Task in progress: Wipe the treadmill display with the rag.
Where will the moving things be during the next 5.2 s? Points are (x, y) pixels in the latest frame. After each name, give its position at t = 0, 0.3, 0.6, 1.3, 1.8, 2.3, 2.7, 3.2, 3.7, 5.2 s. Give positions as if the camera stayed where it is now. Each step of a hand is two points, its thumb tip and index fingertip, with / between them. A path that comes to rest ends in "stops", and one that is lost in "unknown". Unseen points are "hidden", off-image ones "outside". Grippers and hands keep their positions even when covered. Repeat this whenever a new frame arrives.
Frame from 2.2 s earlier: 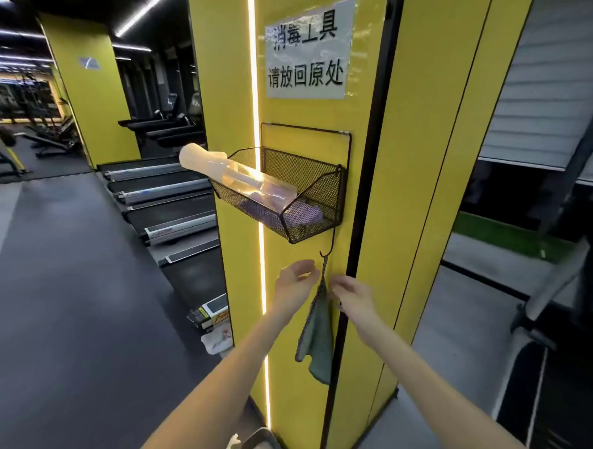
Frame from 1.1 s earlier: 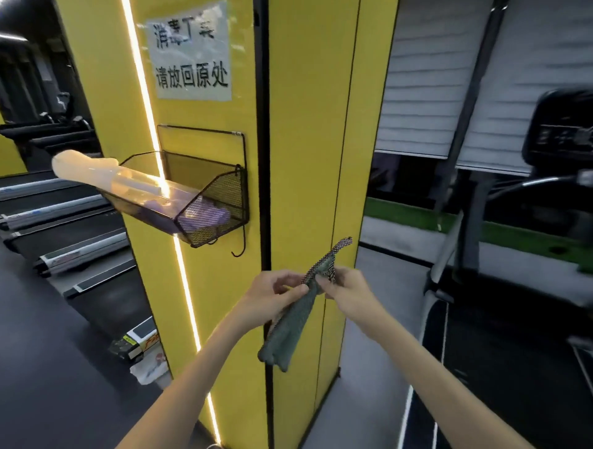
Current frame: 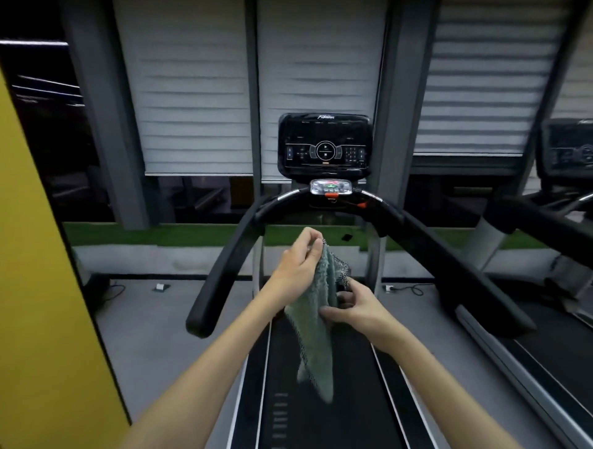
green cleaning rag: (315, 315) (324, 238) (342, 180) (363, 140) (356, 144) (359, 143) (364, 141) (364, 132) (361, 130) (361, 118)
left hand: (322, 238)/(324, 248) (328, 185)/(327, 189) (319, 172)/(330, 157) (343, 138)/(347, 135) (340, 143)/(341, 141) (345, 138)/(346, 135) (352, 132)/(350, 134) (368, 124)/(366, 127) (356, 123)/(357, 115) (340, 130)/(337, 121)
right hand: (318, 311)/(320, 288) (348, 227)/(348, 231) (359, 161)/(359, 163) (379, 125)/(376, 123) (375, 125)/(370, 127) (377, 139)/(376, 135) (380, 135)/(380, 136) (370, 117)/(365, 123) (366, 127)/(362, 132) (367, 122)/(362, 116)

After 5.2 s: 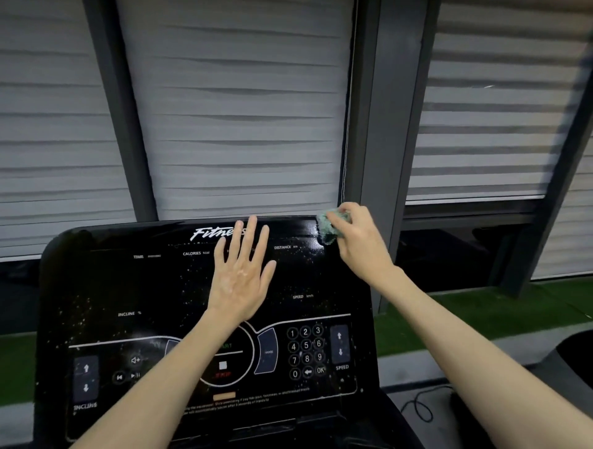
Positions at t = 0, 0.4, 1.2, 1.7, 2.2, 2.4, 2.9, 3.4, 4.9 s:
green cleaning rag: (330, 226) (345, 248) (340, 232) (354, 327) (351, 306) (345, 247) (352, 319) (355, 364) (334, 223)
left hand: (270, 263)/(260, 230) (269, 263)/(260, 228) (269, 261)/(259, 228) (270, 260)/(260, 227) (270, 260)/(260, 227) (270, 261)/(260, 228) (274, 284)/(266, 251) stops
right hand: (349, 238)/(334, 217) (341, 267)/(338, 245) (364, 252)/(338, 227) (351, 349)/(344, 321) (370, 327)/(347, 300) (366, 271)/(342, 241) (365, 342)/(348, 311) (372, 385)/(348, 355) (356, 244)/(332, 218)

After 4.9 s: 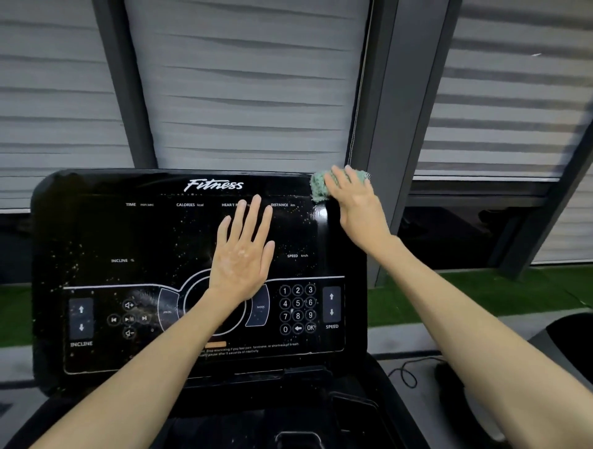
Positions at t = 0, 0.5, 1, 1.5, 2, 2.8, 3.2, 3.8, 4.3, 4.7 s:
green cleaning rag: (335, 184) (323, 315) (323, 308) (309, 176) (289, 244) (300, 255) (294, 201) (283, 347) (269, 210) (258, 206)
left hand: (268, 241)/(263, 207) (268, 241)/(262, 207) (268, 241)/(262, 207) (244, 227)/(239, 191) (233, 221)/(227, 185) (232, 220)/(227, 185) (233, 219)/(227, 185) (232, 219)/(226, 185) (220, 221)/(215, 185) (192, 224)/(188, 190)
right hand: (356, 207)/(333, 179) (343, 338)/(313, 312) (343, 322)/(313, 304) (331, 199)/(304, 172) (305, 270)/(281, 241) (322, 268)/(295, 247) (306, 223)/(290, 197) (290, 360)/(276, 357) (298, 228)/(267, 207) (280, 230)/(255, 203)

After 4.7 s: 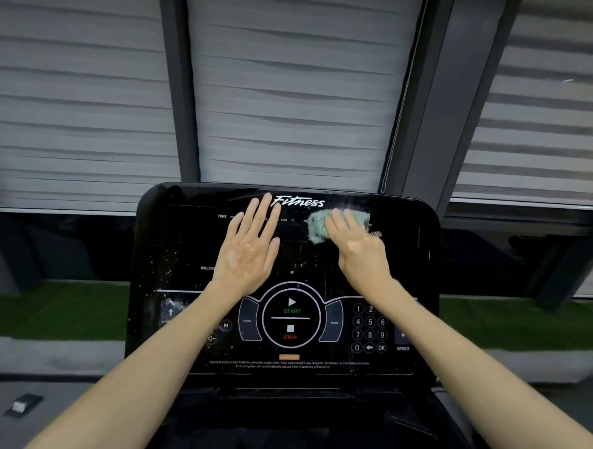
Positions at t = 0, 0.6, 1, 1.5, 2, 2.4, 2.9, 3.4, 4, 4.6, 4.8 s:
green cleaning rag: (335, 224) (322, 367) (312, 214) (307, 244) (301, 372) (289, 273) (312, 237) (301, 368) (280, 205) (261, 340) (261, 363)
left hand: (274, 238)/(272, 205) (274, 238)/(271, 205) (275, 238)/(272, 205) (274, 237)/(271, 205) (273, 238)/(271, 205) (274, 238)/(271, 204) (274, 238)/(271, 206) (273, 238)/(271, 206) (197, 231)/(192, 198) stops
right hand: (355, 248)/(331, 221) (337, 381)/(317, 373) (326, 228)/(311, 216) (319, 259)/(303, 244) (317, 391)/(292, 385) (310, 280)/(292, 278) (328, 254)/(307, 234) (320, 383)/(290, 375) (300, 223)/(279, 205) (282, 351)/(254, 336) (275, 377)/(250, 364)

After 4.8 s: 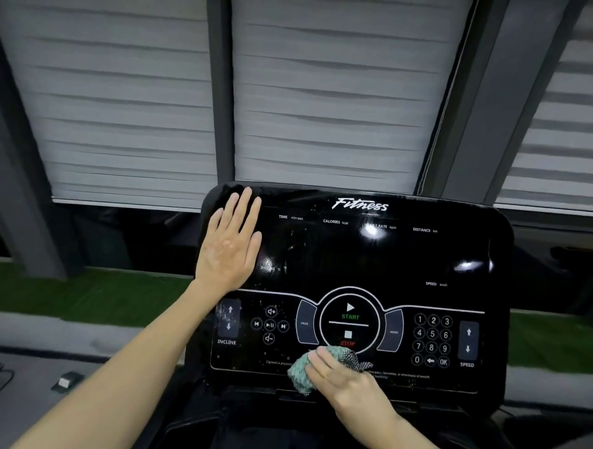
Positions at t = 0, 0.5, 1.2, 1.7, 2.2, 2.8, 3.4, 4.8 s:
green cleaning rag: (317, 368) (311, 346) (305, 198) (280, 364) (291, 226) (256, 297) (275, 240) (280, 283)
left hand: (256, 231)/(252, 198) (255, 234)/(253, 200) (255, 234)/(253, 200) (254, 234)/(253, 200) (251, 232)/(252, 196) (239, 220)/(243, 188) (239, 221)/(242, 189) (276, 256)/(284, 248)
right hand: (333, 384)/(306, 367) (324, 364)/(299, 349) (319, 217)/(304, 199) (290, 382)/(272, 369) (312, 243)/(289, 224) (268, 315)/(248, 297) (298, 252)/(272, 236) (290, 264)/(277, 250)

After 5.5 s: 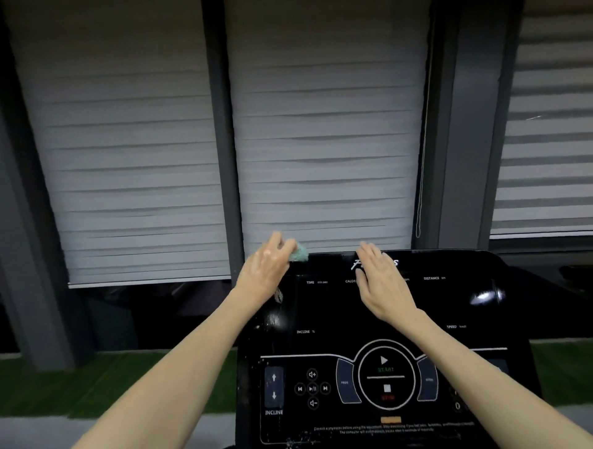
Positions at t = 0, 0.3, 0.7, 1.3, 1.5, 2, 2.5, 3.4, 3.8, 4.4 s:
green cleaning rag: (292, 253) (291, 265) (296, 328) (298, 266) (298, 300) (298, 392) (283, 295) (274, 264) (271, 390) (274, 329)
left hand: (278, 270)/(286, 253) (293, 273)/(295, 268) (301, 340)/(304, 332) (295, 271)/(298, 262) (300, 306)/(302, 299) (290, 397)/(305, 392) (279, 301)/(281, 292) (265, 272)/(274, 264) (268, 401)/(273, 390) (267, 338)/(272, 329)
right hand: (359, 271)/(362, 251) (356, 278)/(361, 250) (356, 284)/(360, 256) stops

